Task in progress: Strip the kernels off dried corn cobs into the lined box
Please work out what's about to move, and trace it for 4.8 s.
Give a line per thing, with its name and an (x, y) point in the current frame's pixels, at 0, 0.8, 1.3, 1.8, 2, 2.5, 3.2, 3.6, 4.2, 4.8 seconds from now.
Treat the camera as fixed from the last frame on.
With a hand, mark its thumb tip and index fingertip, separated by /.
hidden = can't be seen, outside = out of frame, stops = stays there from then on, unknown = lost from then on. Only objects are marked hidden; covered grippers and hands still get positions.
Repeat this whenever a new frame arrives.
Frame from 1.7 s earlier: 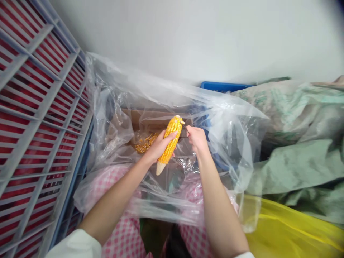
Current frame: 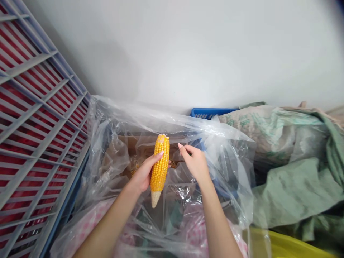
dried yellow corn cob: (160, 168) (162, 175) (161, 171) (160, 173) (161, 174) (161, 169) (162, 163) (164, 167) (160, 166) (164, 169)
small green-handled pick tool: (186, 150) (182, 156) (190, 154) (186, 155) (195, 152) (184, 159) (187, 161) (174, 157) (177, 161) (175, 158)
left hand: (164, 154)/(167, 156) (173, 166)/(167, 161) (173, 165)/(169, 159) (174, 167)/(170, 163) (173, 165)/(169, 164) (173, 163)/(167, 156) (172, 164)/(166, 153) (173, 161)/(166, 156) (164, 152)/(165, 155) (165, 152)/(168, 156)
right hand: (180, 145)/(183, 158) (176, 151)/(180, 162) (182, 148)/(189, 163) (180, 147)/(182, 160) (187, 145)/(190, 158) (176, 154)/(183, 164) (181, 159)/(186, 168) (176, 157)/(176, 167) (177, 158)/(181, 169) (176, 156)/(177, 166)

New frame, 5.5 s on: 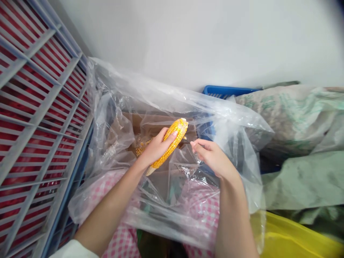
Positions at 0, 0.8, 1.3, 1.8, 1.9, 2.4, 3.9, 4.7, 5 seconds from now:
small green-handled pick tool: (190, 143) (184, 137) (184, 143) (184, 143) (182, 141) (181, 142) (185, 146) (179, 145) (181, 146)
left hand: (177, 133)/(177, 133) (174, 131)/(174, 137) (172, 129)/(172, 134) (177, 134)/(175, 136) (173, 130)/(173, 135) (168, 127)/(169, 133) (176, 132)/(175, 134) (166, 127)/(168, 132) (171, 129)/(171, 132)
right hand: (192, 142)/(195, 153) (185, 137)/(185, 148) (185, 140)/(188, 152) (185, 141)/(187, 151) (182, 139)/(182, 150) (183, 139)/(185, 151) (187, 144)/(190, 155) (180, 142)/(184, 154) (183, 145)/(187, 156)

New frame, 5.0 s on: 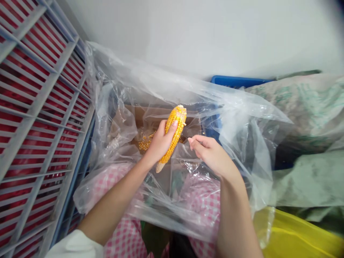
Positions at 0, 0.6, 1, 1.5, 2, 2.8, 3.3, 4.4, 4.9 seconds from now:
small green-handled pick tool: (187, 140) (189, 141) (189, 140) (184, 141) (187, 140) (190, 141) (188, 139) (189, 141) (180, 135)
left hand: (176, 122)/(175, 125) (180, 124)/(178, 127) (177, 121)/(177, 127) (173, 120)/(174, 128) (173, 118)/(176, 128) (180, 124)/(179, 127) (168, 117)/(181, 124) (176, 121)/(185, 125) (171, 119)/(173, 125)
right hand: (189, 139)/(193, 151) (191, 139)/(195, 151) (191, 140)/(195, 151) (184, 137)/(188, 149) (188, 138)/(192, 150) (192, 141)/(195, 153) (189, 138)/(193, 150) (191, 140)/(195, 152) (181, 136)/(182, 146)

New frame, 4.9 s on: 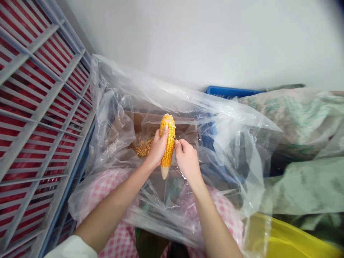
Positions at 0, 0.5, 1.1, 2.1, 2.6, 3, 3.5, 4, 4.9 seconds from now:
dried yellow corn cob: (168, 144) (161, 144) (165, 144) (161, 141) (163, 141) (165, 141) (165, 142) (161, 142) (161, 142)
left hand: (168, 127)/(170, 132) (160, 124)/(164, 129) (167, 127)/(168, 131) (163, 121)/(165, 125) (166, 123)/(168, 124) (169, 125)/(169, 121) (168, 126)/(169, 126) (161, 123)/(163, 127) (159, 121)/(162, 125)
right hand: (178, 142)/(178, 152) (173, 139)/(174, 150) (175, 140)/(176, 152) (178, 143)/(182, 156) (178, 146)/(183, 159) (180, 147)/(185, 160) (176, 146)/(180, 156) (172, 144)/(172, 154) (177, 141)/(175, 149)

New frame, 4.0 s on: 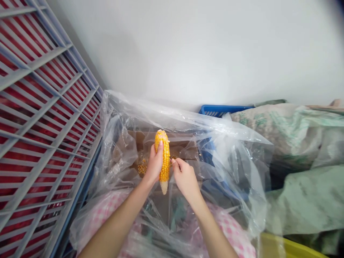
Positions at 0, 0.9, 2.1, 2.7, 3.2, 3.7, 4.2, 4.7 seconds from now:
small green-handled pick tool: (173, 160) (181, 160) (178, 161) (179, 160) (181, 158) (182, 156) (179, 151) (186, 149)
right hand: (174, 160)/(175, 171) (178, 158)/(177, 166) (176, 159)/(173, 163) (176, 155)/(174, 155) (173, 155)/(172, 152) (174, 154)/(174, 151) (177, 151)/(175, 152) (181, 147)/(181, 150)

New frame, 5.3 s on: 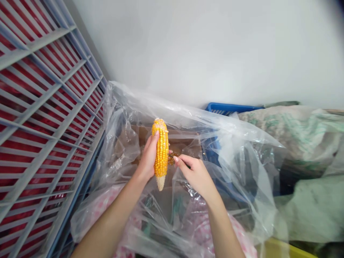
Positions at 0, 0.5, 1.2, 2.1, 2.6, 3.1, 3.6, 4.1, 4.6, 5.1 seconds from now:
dried yellow corn cob: (161, 152) (163, 153) (167, 154) (163, 151) (169, 154) (168, 153) (169, 158) (169, 157) (169, 156) (170, 154)
small green-handled pick tool: (181, 161) (178, 163) (177, 160) (183, 163) (181, 160) (189, 157) (181, 156) (186, 157) (183, 156) (186, 158)
left hand: (159, 132)/(165, 136) (168, 136)/(169, 138) (169, 137)/(168, 139) (162, 132)/(164, 136) (165, 136)/(168, 140) (166, 135)/(169, 138) (168, 137)/(171, 142) (168, 137)/(171, 140) (170, 137)/(171, 138) (173, 138)/(172, 138)
right hand: (176, 158)/(176, 170) (177, 161)/(184, 178) (177, 159)/(173, 170) (176, 156)/(176, 169) (178, 154)/(178, 169) (180, 152)/(181, 155) (177, 151)/(176, 154) (180, 151)/(177, 151) (177, 153)/(176, 151) (179, 154)/(177, 154)

